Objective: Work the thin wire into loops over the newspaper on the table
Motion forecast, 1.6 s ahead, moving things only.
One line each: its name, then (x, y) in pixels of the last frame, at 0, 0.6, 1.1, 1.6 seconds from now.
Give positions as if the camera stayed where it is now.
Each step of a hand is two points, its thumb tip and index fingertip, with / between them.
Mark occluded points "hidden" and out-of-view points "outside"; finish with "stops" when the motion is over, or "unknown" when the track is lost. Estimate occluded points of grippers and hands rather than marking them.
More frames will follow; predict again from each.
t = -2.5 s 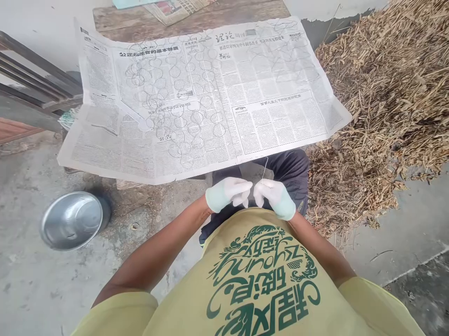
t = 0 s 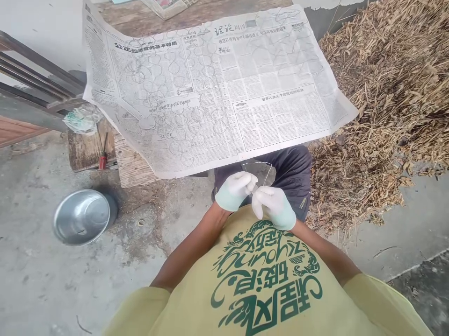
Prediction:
right hand: (255, 193)/(260, 215) (259, 188)/(253, 197) (267, 173)/(259, 178) (261, 182)/(253, 179)

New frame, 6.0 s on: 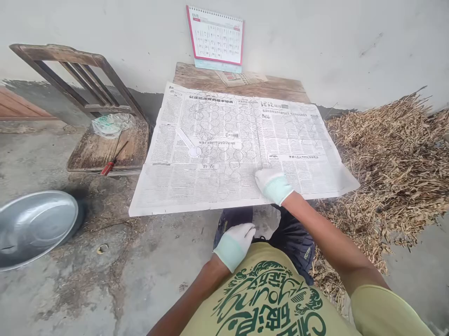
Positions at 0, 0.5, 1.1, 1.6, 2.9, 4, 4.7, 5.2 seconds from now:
thin metal wire: (257, 172) (284, 183) (279, 206) (272, 209) (278, 210) (275, 214) (279, 216) (282, 219)
left hand: (251, 228)/(256, 228) (248, 220)/(253, 216) (265, 204)/(270, 208) (263, 196)/(268, 202) (277, 206)/(278, 217) (276, 217)/(263, 227) (279, 216)/(261, 226) (284, 220)/(268, 231)
right hand: (261, 179)/(260, 183) (284, 185)/(284, 189) (290, 200)/(288, 206) (285, 212)/(277, 215) (280, 210)/(279, 218) (284, 210)/(277, 215) (291, 211)/(283, 207) (302, 215)/(283, 202)

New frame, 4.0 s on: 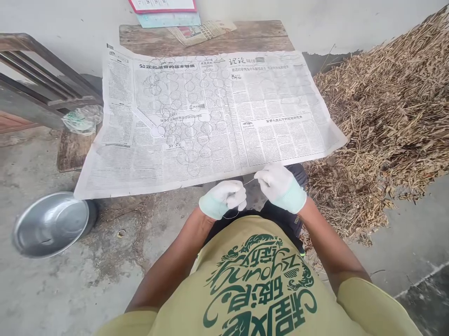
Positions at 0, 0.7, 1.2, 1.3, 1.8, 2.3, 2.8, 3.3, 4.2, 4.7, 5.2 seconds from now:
thin metal wire: (248, 184) (249, 185) (252, 188) (255, 190) (256, 190) (255, 191) (254, 185) (246, 181) (243, 184) (250, 181) (257, 179)
left hand: (245, 187)/(233, 198) (246, 185)/(232, 198) (250, 188)/(238, 201) (255, 190)/(245, 204) (253, 197)/(257, 205) (261, 201)/(251, 212) (260, 194)/(250, 209) (263, 191)/(257, 204) (255, 186)/(245, 200) (253, 184)/(260, 198) unknown
right hand: (259, 178)/(253, 185) (261, 178)/(254, 175) (271, 181)/(256, 170) (262, 179)/(254, 178) (262, 175)/(257, 183) (256, 172)/(257, 186) (255, 169)/(256, 183) (239, 166)/(252, 181) (248, 179)/(243, 187) (257, 177)/(254, 182) (265, 168)/(263, 178)

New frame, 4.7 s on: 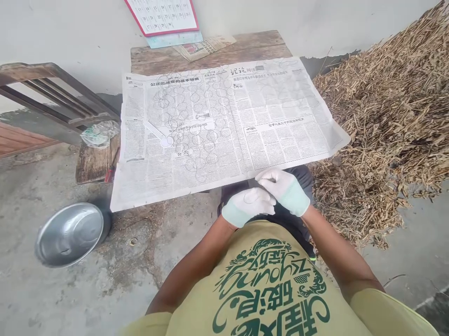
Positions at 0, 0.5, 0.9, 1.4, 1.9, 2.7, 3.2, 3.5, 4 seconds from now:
thin metal wire: (256, 184) (263, 182) (264, 184) (263, 185) stops
right hand: (263, 180)/(260, 185) (270, 171)/(269, 180) (271, 177)/(273, 187) (273, 183)/(271, 183) stops

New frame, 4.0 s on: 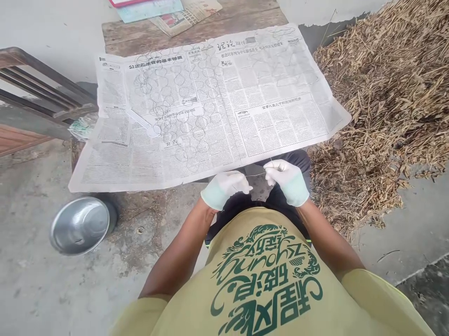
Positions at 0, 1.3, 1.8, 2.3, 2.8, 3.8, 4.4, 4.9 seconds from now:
left hand: (245, 175)/(245, 185) (251, 183)/(246, 185) (253, 179)/(250, 185) (257, 181)/(255, 187) (255, 183)/(252, 188) (250, 183)/(253, 172) (236, 159)/(248, 173) (244, 173)/(248, 183)
right hand: (268, 169)/(265, 168) (265, 166)/(263, 175) (267, 163)/(263, 169) (259, 175)/(258, 180) (257, 180)/(257, 183) (260, 179)/(262, 185) (256, 186)/(259, 192) (267, 168)/(262, 170)

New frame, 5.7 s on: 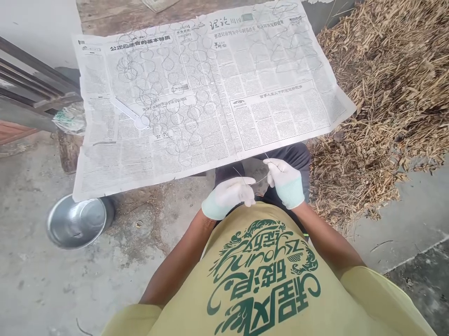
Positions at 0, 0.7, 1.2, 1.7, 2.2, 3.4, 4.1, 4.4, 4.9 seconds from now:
left hand: (243, 182)/(255, 183) (246, 181)/(236, 199) (245, 176)/(240, 195) (245, 179)/(242, 196) (245, 176)/(254, 178) (245, 175)/(253, 172) (251, 179)/(244, 193) (251, 181)/(255, 182) (246, 174)/(252, 173)
right hand: (269, 163)/(263, 162) (262, 177)/(254, 177) (276, 169)/(260, 180) (270, 179)/(266, 199) (269, 186)/(268, 208) (269, 187)/(270, 199) (270, 186)/(273, 199) (269, 189)/(270, 202) (271, 184)/(273, 195)

